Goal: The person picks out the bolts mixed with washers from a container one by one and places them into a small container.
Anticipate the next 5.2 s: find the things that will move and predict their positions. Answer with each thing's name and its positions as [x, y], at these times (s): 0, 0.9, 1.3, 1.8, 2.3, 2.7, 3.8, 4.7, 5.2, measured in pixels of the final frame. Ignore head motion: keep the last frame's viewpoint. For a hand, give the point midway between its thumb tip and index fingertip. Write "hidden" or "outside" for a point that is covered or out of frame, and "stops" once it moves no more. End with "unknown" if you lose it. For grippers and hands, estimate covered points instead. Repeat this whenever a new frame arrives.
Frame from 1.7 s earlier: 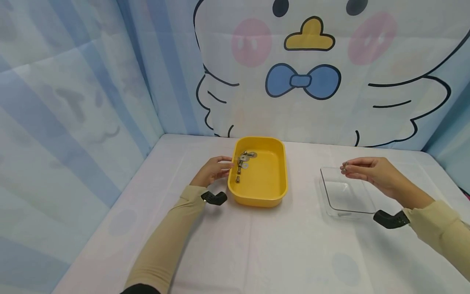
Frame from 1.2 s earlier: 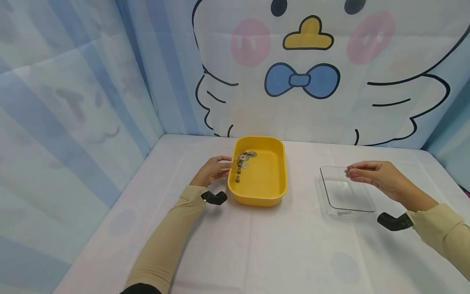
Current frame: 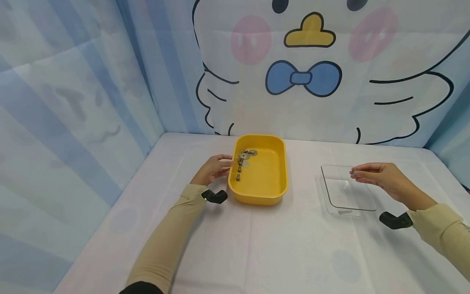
small silver bolt: [351, 172] [327, 182] stops
right hand: [351, 171] [352, 168] [351, 165] [344, 161] [331, 156] [320, 151] [276, 144] [255, 151] [250, 157]

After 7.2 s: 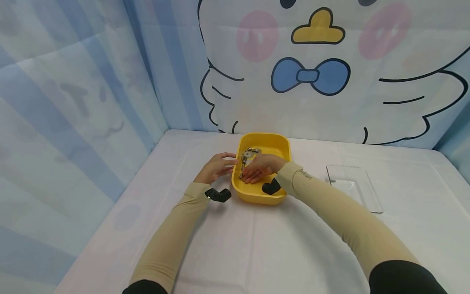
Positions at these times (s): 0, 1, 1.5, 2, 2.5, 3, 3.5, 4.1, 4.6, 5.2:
small silver bolt: [241, 176] hidden hidden hidden hidden hidden [253, 163] [257, 163] [259, 160] [265, 155]
right hand: [244, 173] [239, 173] [240, 171] [241, 170] [246, 168] [250, 166] [254, 164] [259, 162] [260, 161] [265, 156]

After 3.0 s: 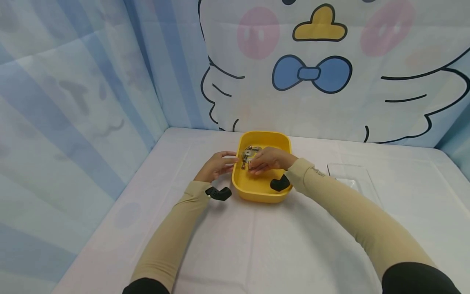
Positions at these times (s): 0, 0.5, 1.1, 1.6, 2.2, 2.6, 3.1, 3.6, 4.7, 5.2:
small silver bolt: hidden [253, 162] [258, 161] [260, 158] [265, 153] [272, 150] [287, 148] [305, 149] [328, 154] [339, 157]
right hand: [250, 165] [254, 163] [260, 161] [261, 160] [266, 155] [273, 152] [287, 149] [303, 151] [327, 155] [337, 161]

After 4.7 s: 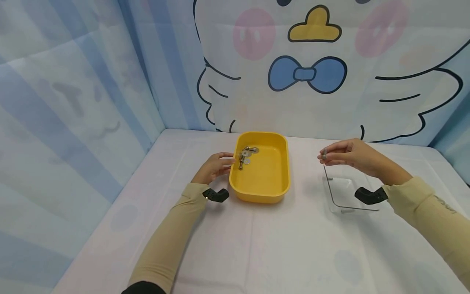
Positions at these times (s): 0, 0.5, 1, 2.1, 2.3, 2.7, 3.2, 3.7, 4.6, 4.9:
small silver bolt: [324, 154] [335, 159] [344, 164] [350, 171] [349, 173] [349, 177] [339, 193] stops
right hand: [322, 155] [333, 161] [343, 163] [350, 171] [350, 175] [351, 180] [351, 177] [349, 171] [300, 145] [283, 143]

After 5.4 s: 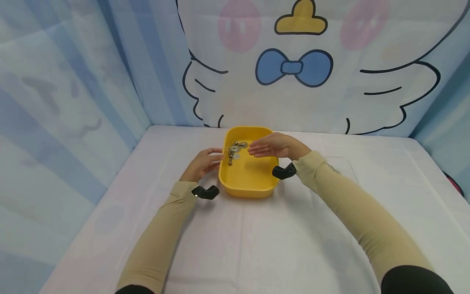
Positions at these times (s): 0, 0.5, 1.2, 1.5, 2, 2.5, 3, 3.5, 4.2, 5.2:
right hand: [253, 144] [241, 150] [237, 155] [236, 157] [235, 158] [232, 158] [230, 159] [229, 158] [229, 158] [229, 150]

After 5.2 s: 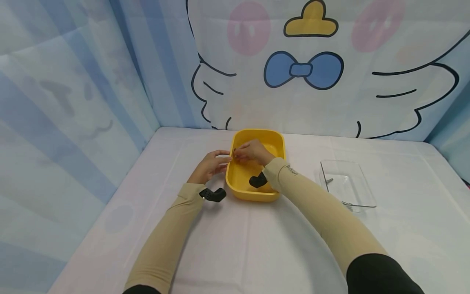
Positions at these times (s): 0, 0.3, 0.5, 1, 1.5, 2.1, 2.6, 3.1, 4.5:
small silver bolt: hidden [236, 149] [237, 146] [238, 140] [239, 140] [239, 145] [250, 150] [262, 154] [302, 153]
right hand: [236, 153] [236, 147] [237, 144] [239, 139] [239, 140] [240, 146] [251, 151] [263, 155] [302, 154]

